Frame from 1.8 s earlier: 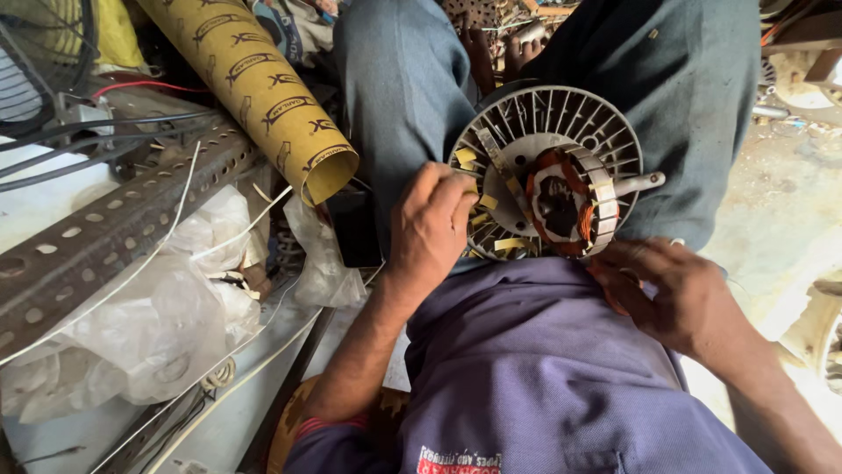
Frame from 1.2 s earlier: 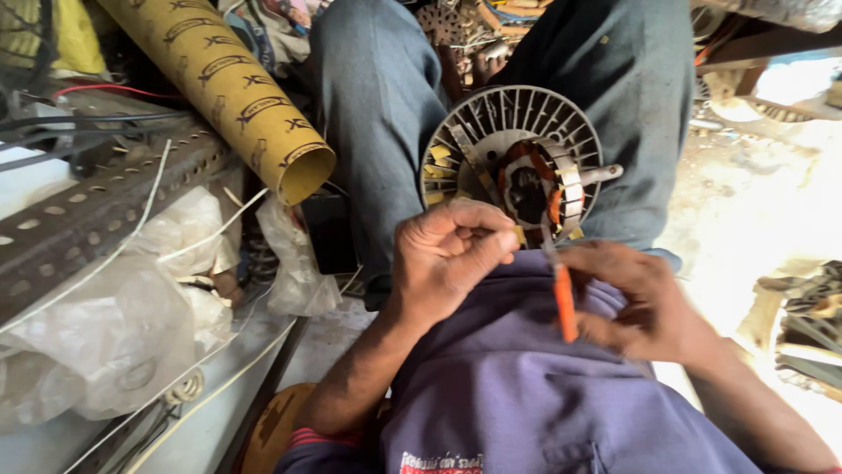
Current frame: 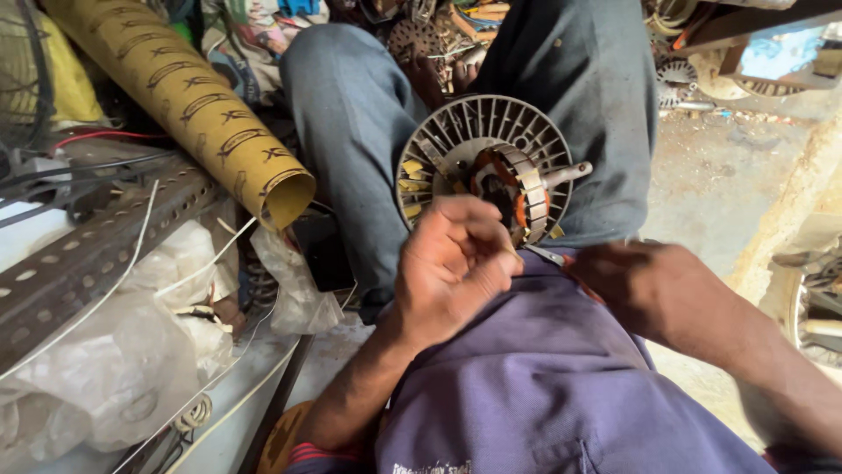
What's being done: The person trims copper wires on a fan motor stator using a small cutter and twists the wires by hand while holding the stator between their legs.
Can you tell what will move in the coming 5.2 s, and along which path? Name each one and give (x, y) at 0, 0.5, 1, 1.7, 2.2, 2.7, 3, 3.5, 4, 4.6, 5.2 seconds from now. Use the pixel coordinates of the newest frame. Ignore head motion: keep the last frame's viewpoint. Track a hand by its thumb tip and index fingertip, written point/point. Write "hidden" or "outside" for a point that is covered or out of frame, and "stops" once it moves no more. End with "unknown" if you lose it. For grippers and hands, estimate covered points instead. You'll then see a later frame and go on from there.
small orange-handled scissors: (576, 274) (595, 249) stops
copper-wound fan stator with shaft: (510, 195) (510, 195) (510, 195) (510, 195) (523, 190) (524, 190) (529, 188) (528, 188) (530, 189) (529, 183) (511, 202)
small yellow insulation paper strip: (509, 246) (533, 250) (557, 254) (562, 239) (541, 189) (543, 191) (551, 189) (555, 195) (545, 193) (548, 190) hidden
left hand: (507, 261)/(492, 210) (543, 293)/(544, 281) (553, 261)/(559, 236) (559, 242)/(562, 227) (523, 196)/(531, 179) (524, 199)/(528, 183) (533, 193)/(534, 182) (545, 196)/(544, 188) (529, 191)/(534, 178) (528, 205)/(536, 190) (416, 221)/(418, 206)
right hand: (585, 297)/(570, 273) (570, 318)/(572, 264) (561, 276)/(551, 263) (566, 243)/(568, 240) (546, 238)/(562, 183) (544, 240)/(560, 184) (547, 241)/(563, 186) (544, 245)/(560, 190) (544, 247)/(555, 192) (544, 243)/(561, 188) (580, 231)/(589, 193)

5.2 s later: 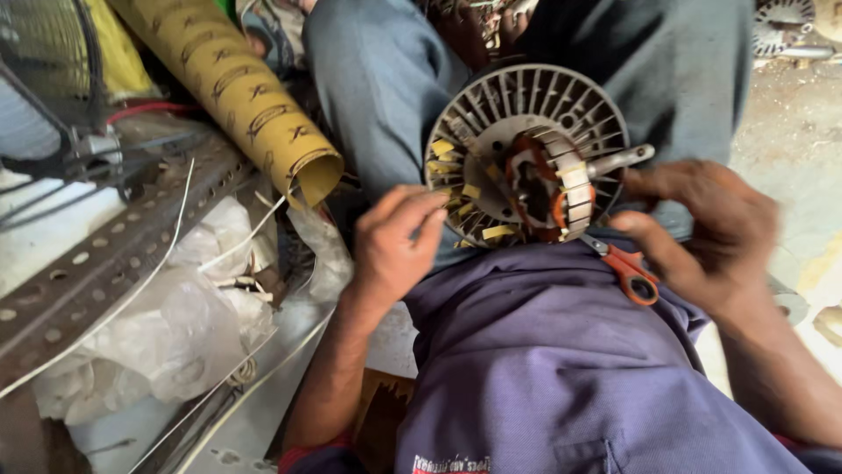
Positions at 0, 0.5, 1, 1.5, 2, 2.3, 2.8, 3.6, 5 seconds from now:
small orange-handled scissors: (625, 269) (611, 271) (617, 302) (543, 294) (548, 294) (589, 273) (614, 232) stops
small yellow insulation paper strip: hidden hidden hidden (497, 228) (515, 254) (538, 256) (576, 259) (579, 243) (574, 173)
left hand: (439, 207)/(441, 192) (474, 190)/(454, 189) (436, 153)/(436, 154) (486, 231)/(483, 217) (507, 260)/(487, 233) (520, 263)/(511, 257) (572, 276)/(572, 258) (573, 259)/(578, 243) (544, 197)/(550, 182)
right hand: (616, 222)/(629, 181) (622, 299)/(593, 245) (645, 332)/(611, 279) (551, 329)/(543, 260) (551, 325)/(538, 266) (618, 306)/(581, 271) (592, 282)/(590, 260) (593, 253)/(589, 245) (572, 233)/(583, 172)

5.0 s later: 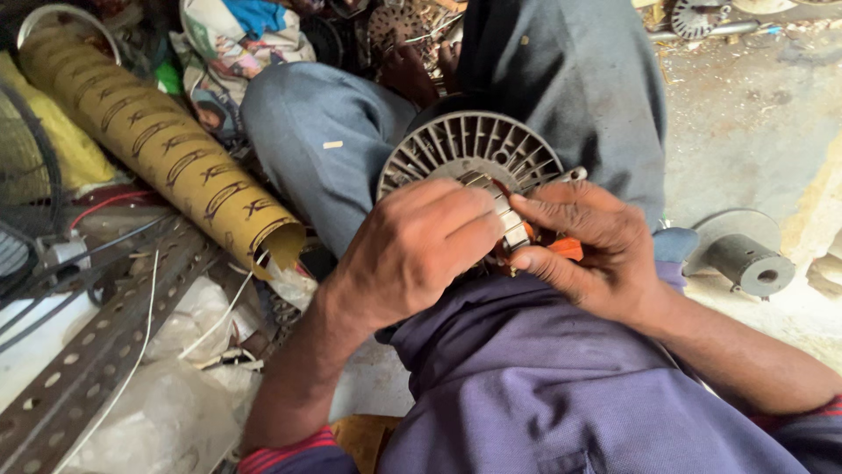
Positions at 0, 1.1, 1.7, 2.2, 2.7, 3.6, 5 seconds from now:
small orange-handled scissors: (566, 248) (566, 248) (566, 248) (566, 248) (566, 248) (566, 248) (586, 238)
copper-wound fan stator with shaft: (495, 217) (485, 229) stops
small yellow insulation paper strip: (507, 215) (492, 227) hidden hidden hidden hidden hidden
left hand: (483, 241)/(486, 226) (477, 265)/(488, 247) (424, 272)/(427, 244) (389, 267)/(384, 262) (401, 251)/(397, 247) (391, 246)/(393, 238) (388, 241)/(386, 250)
right hand: (522, 263)/(521, 205) (523, 276)/(526, 230) (511, 279)/(510, 212) (537, 278)/(549, 235) (595, 278)/(546, 247) (590, 283)/(549, 240) (584, 278)/(555, 239)

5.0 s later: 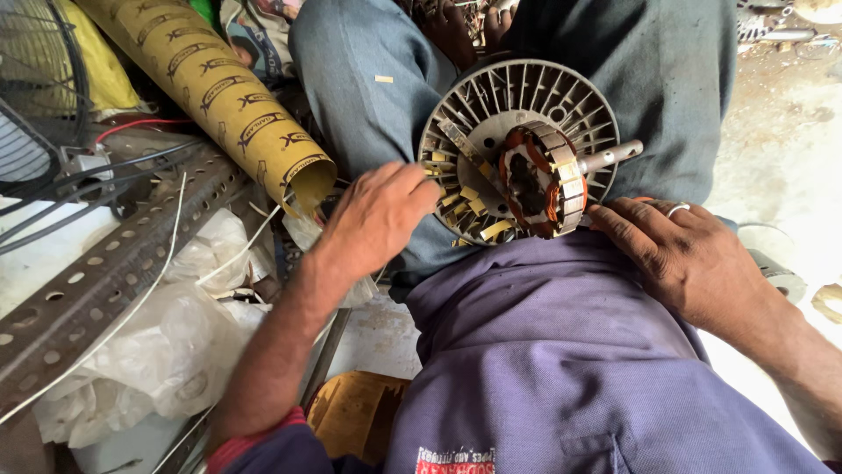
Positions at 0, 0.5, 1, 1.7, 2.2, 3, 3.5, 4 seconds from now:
small orange-handled scissors: (635, 203) (606, 294) (569, 287) (566, 282) (594, 237) stops
small yellow insulation paper strip: hidden (464, 224) (507, 226) (531, 249) (574, 280) (573, 241) (585, 239) (567, 187)
left hand: (421, 193)/(418, 201) (456, 227)/(456, 213) (501, 239)/(498, 212) (524, 253)/(504, 215) (560, 302)/(576, 291) (567, 254)/(567, 238) (575, 247)/(574, 232) (546, 196)/(550, 186)
right hand: (621, 250)/(597, 206) (639, 317)/(599, 245) (584, 317)/(561, 255) (571, 310)/(549, 254) (591, 293)/(573, 264) (584, 269)/(587, 247) (581, 246)/(599, 232) (568, 240)/(588, 174)

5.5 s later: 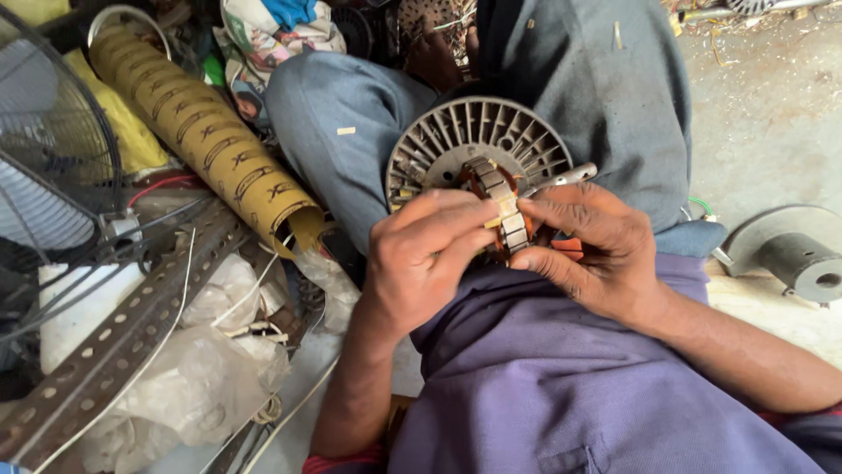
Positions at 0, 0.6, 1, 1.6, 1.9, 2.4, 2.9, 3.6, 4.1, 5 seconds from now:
small yellow insulation paper strip: (496, 221) (507, 205) hidden hidden hidden hidden hidden hidden hidden hidden
small yellow insulation paper strip: hidden hidden hidden hidden hidden hidden hidden (477, 281) (531, 292) (515, 236)
left hand: (484, 229)/(486, 207) (494, 206)/(476, 202) (387, 231)/(380, 226) (410, 242)/(406, 236) (412, 246)/(413, 235) (425, 247)/(419, 252) (425, 249)/(421, 241) (455, 281)/(454, 279) (521, 303)/(509, 288) (499, 246)/(497, 232)
right hand: (521, 264)/(527, 204) (523, 263)/(529, 203) (514, 266)/(528, 200) (583, 273)/(553, 247) (589, 270)/(552, 245) (578, 267)/(556, 238) (588, 270)/(554, 239) (562, 322)/(548, 277) (553, 300)/(546, 281) (539, 265)/(552, 222)

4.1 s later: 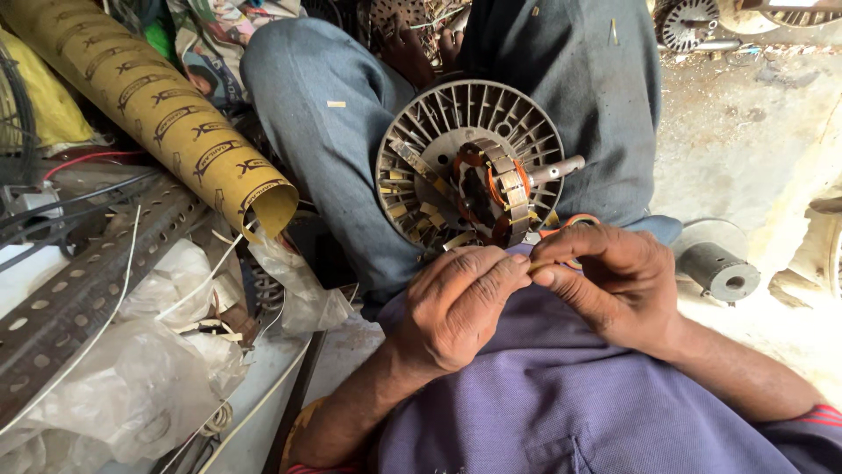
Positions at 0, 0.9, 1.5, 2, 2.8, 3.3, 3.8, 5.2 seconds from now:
small orange-handled scissors: (570, 228) (570, 228) (570, 228) (570, 228) (570, 228) hidden hidden (576, 298)
small yellow insulation paper strip: (533, 266) (523, 207) (530, 204) (534, 200) (530, 197) hidden hidden hidden
left hand: (525, 275)/(519, 256) (505, 218)/(506, 201) (508, 221)/(524, 204) (501, 209)/(524, 198) (518, 193)/(502, 194) (449, 194)/(445, 182) (382, 217)/(375, 213) (417, 232)/(427, 219)
right hand: (549, 278)/(544, 258) (536, 243)/(553, 199) (532, 243)/(545, 198) (534, 240)/(548, 196) (533, 242)/(547, 198) (540, 235)/(562, 158) (515, 273)/(518, 145) (601, 321)/(563, 256)

